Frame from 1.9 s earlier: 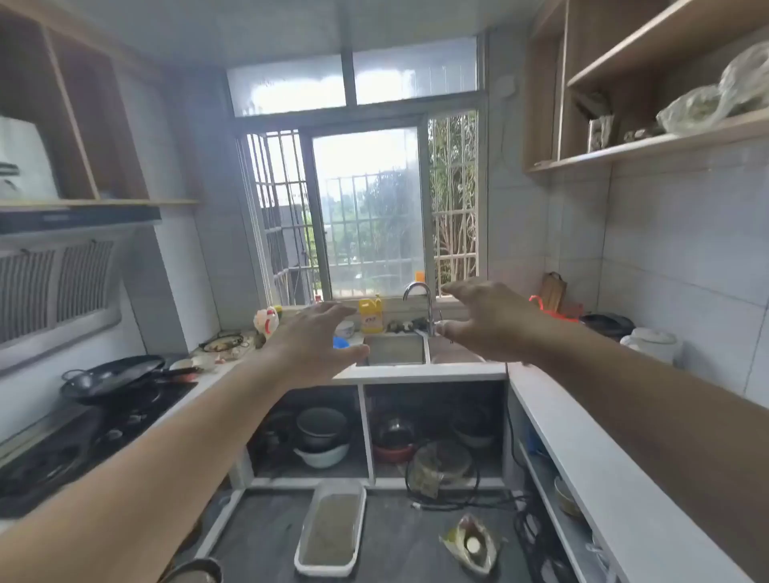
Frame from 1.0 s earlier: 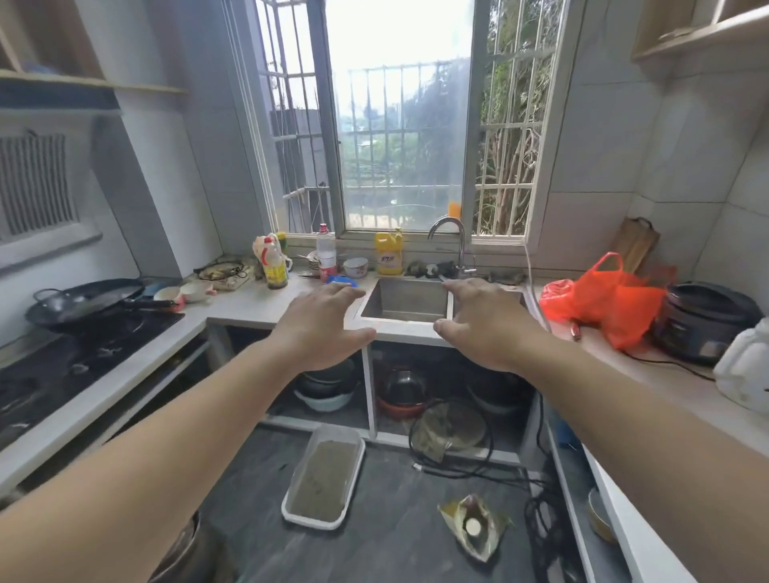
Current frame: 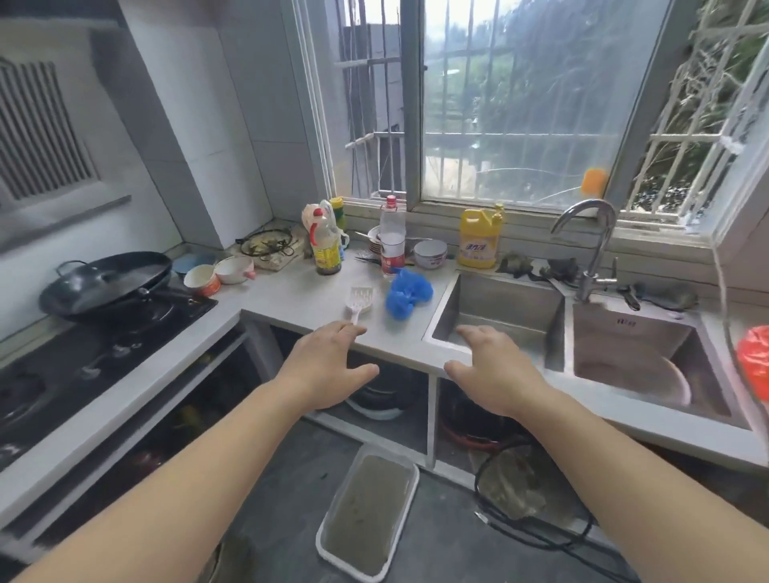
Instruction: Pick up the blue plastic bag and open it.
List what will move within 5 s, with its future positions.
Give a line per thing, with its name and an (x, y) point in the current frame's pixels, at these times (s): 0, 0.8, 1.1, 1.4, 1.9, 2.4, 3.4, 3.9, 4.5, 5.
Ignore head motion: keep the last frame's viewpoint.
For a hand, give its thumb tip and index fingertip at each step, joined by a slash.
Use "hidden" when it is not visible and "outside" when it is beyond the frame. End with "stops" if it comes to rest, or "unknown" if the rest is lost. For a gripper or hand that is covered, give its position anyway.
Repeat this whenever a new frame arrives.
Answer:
blue plastic bag: (407, 292) (407, 292) (407, 292) (407, 292) (404, 279) (404, 279) (329, 341) (342, 371) (400, 395) (407, 402)
left hand: (379, 363)/(366, 321) (334, 321)/(330, 300) (354, 314)/(350, 298) (373, 304)/(367, 293) (378, 308)/(369, 301) (374, 305)/(365, 300) (321, 370)/(319, 333) (307, 392)/(315, 373) (387, 424)/(385, 394) (401, 368)/(392, 378)
right hand: (450, 359)/(456, 324) (382, 322)/(392, 305) (392, 317)/(405, 303) (408, 299)/(414, 289) (391, 295)/(408, 274) (410, 285)/(412, 286) (330, 371)/(322, 355) (358, 358)/(385, 358) (410, 400)/(413, 389) (426, 409)/(426, 399)

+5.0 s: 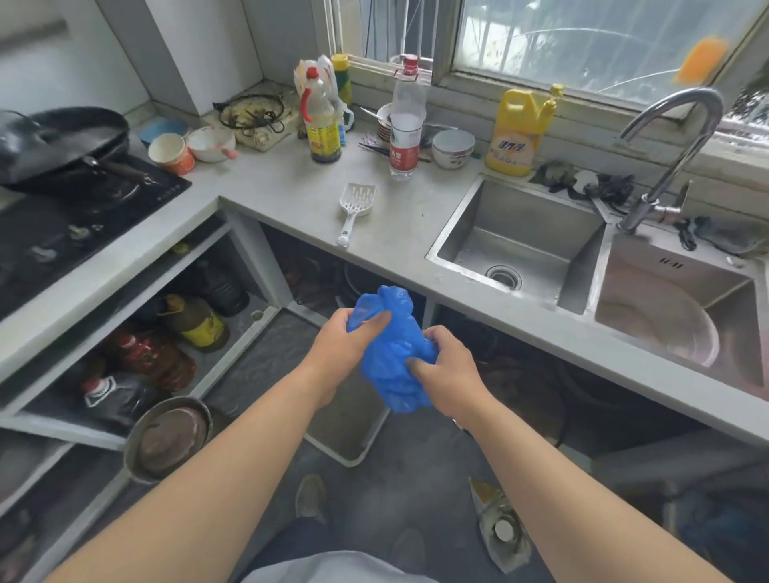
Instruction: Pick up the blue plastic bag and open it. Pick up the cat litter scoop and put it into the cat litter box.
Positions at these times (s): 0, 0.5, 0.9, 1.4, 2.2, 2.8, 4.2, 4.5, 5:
blue plastic bag: (392, 349) (312, 316) (249, 306) (226, 302) (246, 298) (208, 314) (262, 430) (264, 445) (277, 455)
white slotted cat litter scoop: (353, 208) (353, 208) (353, 208) (353, 208) (353, 208) (355, 201) (357, 408) (353, 420) (350, 413)
left hand: (389, 311)/(376, 318) (298, 294)/(297, 294) (202, 283)/(209, 295) (173, 289)/(165, 297) (199, 298)/(201, 302) (204, 300)/(207, 308) (238, 400)/(242, 406) (233, 417)/(239, 419) (253, 439)/(258, 440)
right hand: (414, 361)/(415, 350) (329, 300)/(340, 309) (290, 281)/(290, 294) (264, 274)/(265, 269) (294, 280)/(283, 286) (328, 227)/(349, 236) (352, 459)/(362, 471) (349, 467)/(357, 476) (351, 449)/(359, 454)

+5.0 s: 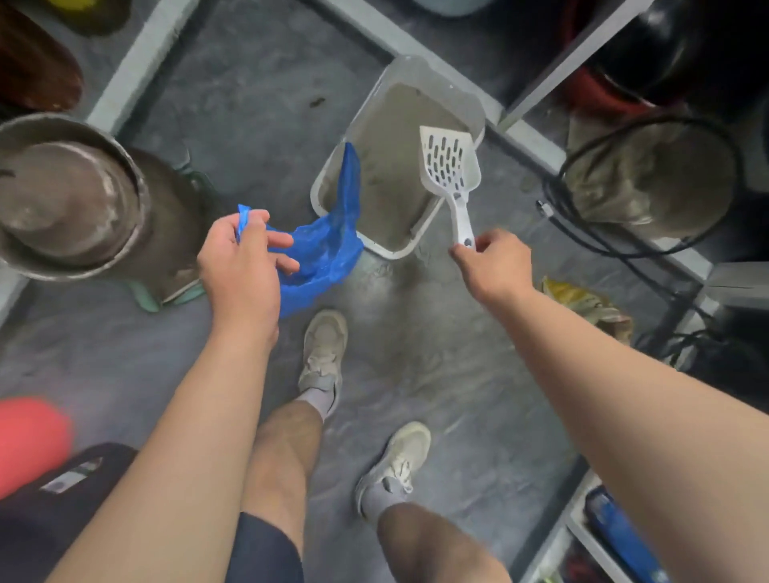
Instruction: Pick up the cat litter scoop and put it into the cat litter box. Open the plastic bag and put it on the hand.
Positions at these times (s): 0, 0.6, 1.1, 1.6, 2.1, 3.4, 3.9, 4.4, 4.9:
blue plastic bag: (317, 255) (325, 248) (331, 243) (355, 256) (425, 300) (428, 309) (438, 293) (404, 327) (384, 322)
white slotted cat litter scoop: (452, 177) (406, 206) (397, 196) (410, 212) (426, 229) stops
left hand: (256, 218)/(268, 221) (307, 172)/(314, 175) (320, 162)/(327, 168) (355, 189)/(360, 193) (446, 280)/(449, 284) (438, 280)/(454, 279) (440, 263)/(426, 280) (449, 285)/(455, 287) (420, 265)/(416, 276)
right hand: (459, 248)/(471, 257) (410, 213)/(425, 212) (397, 202)/(410, 198) (428, 199)/(407, 222) (473, 269)/(475, 272) (478, 282)/(479, 279) (510, 268)/(518, 265) (439, 294)/(439, 303) (431, 294)/(435, 278)

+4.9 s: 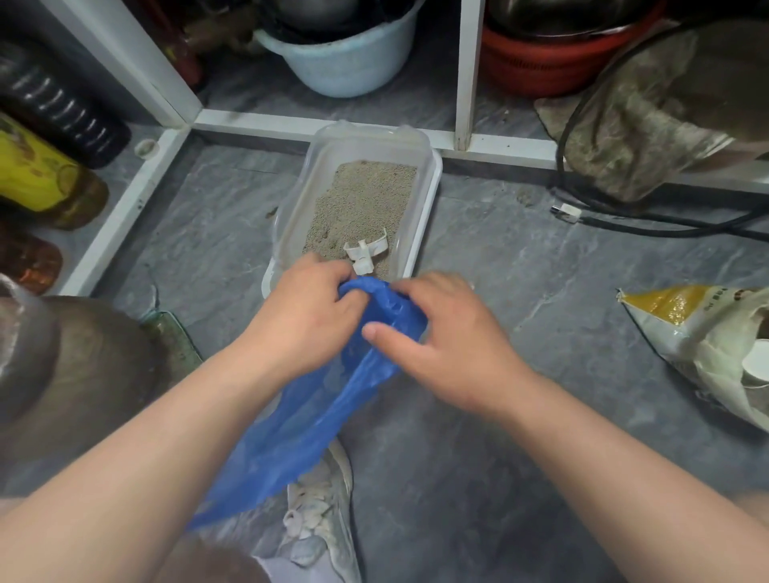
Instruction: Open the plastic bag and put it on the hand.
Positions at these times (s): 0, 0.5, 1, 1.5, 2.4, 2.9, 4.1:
blue plastic bag: (312, 403) (395, 402) (422, 370) (411, 358) (465, 352) (463, 335) (432, 324)
left hand: (352, 287)/(349, 305) (348, 275)/(339, 294) (414, 405)/(416, 315) (406, 400)/(425, 381) (471, 487)/(451, 413) (419, 362)/(376, 420) (338, 328)/(335, 318)
right hand: (378, 324)/(389, 303) (413, 321)/(408, 267) (467, 286)/(459, 295) (454, 292)/(438, 297) (518, 285)/(504, 284) (528, 268)/(508, 257) (505, 257)/(489, 272)

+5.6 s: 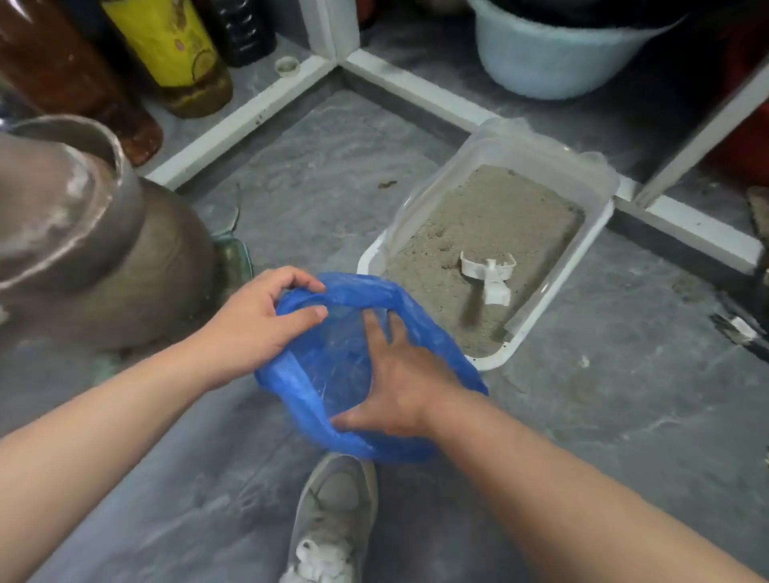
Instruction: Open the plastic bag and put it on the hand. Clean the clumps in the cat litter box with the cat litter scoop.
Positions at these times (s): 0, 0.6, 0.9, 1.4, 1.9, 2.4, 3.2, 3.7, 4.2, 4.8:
blue plastic bag: (354, 364) (328, 374) (326, 379) (330, 387) (328, 374) (320, 375) (315, 365) (302, 369) (302, 350) (302, 326)
white slotted cat litter scoop: (490, 275) (490, 275) (490, 275) (490, 275) (490, 275) (485, 275) (473, 305) (425, 314) (417, 306) (413, 299)
left hand: (332, 313)/(327, 292) (266, 339)/(264, 320) (261, 345)/(259, 329) (283, 355)/(300, 349) (334, 388)/(321, 349) (381, 407)/(353, 346) (392, 361)/(365, 354) (388, 366)/(348, 339) (375, 336)/(354, 340) (371, 305)/(367, 327)
right hand: (330, 425)/(362, 299) (321, 418)/(337, 321) (318, 421)/(332, 325) (320, 412)/(327, 339) (329, 387)/(332, 368) (488, 263)/(511, 288) (465, 317)/(455, 324) (411, 318)/(398, 322) (402, 307)/(392, 307) (389, 300)/(376, 301)

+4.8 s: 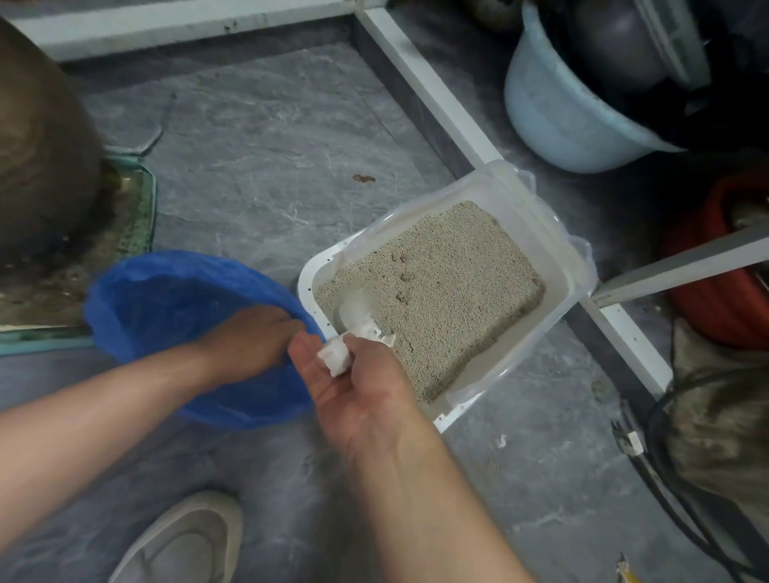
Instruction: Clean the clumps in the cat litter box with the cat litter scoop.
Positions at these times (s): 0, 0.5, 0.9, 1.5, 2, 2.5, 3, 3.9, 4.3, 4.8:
blue plastic bag: (204, 337) (216, 328) stops
white slotted cat litter scoop: (358, 328) (390, 309) (373, 294) (408, 272) (414, 265) (417, 279) (430, 299) (440, 310) stops
left hand: (311, 336)/(295, 360) (333, 310)/(306, 347) (337, 308)/(303, 345) (333, 308)/(307, 348) (333, 307)/(305, 343) (334, 309)/(312, 343) (334, 309)/(310, 342) (333, 309)/(301, 341) stops
right hand: (337, 336)/(318, 330) (369, 322)/(358, 320) (366, 312)/(353, 304) (397, 285)/(387, 278) (406, 266)/(394, 257) (395, 308)/(391, 298) (401, 330)/(399, 329) (408, 340)/(409, 337) stops

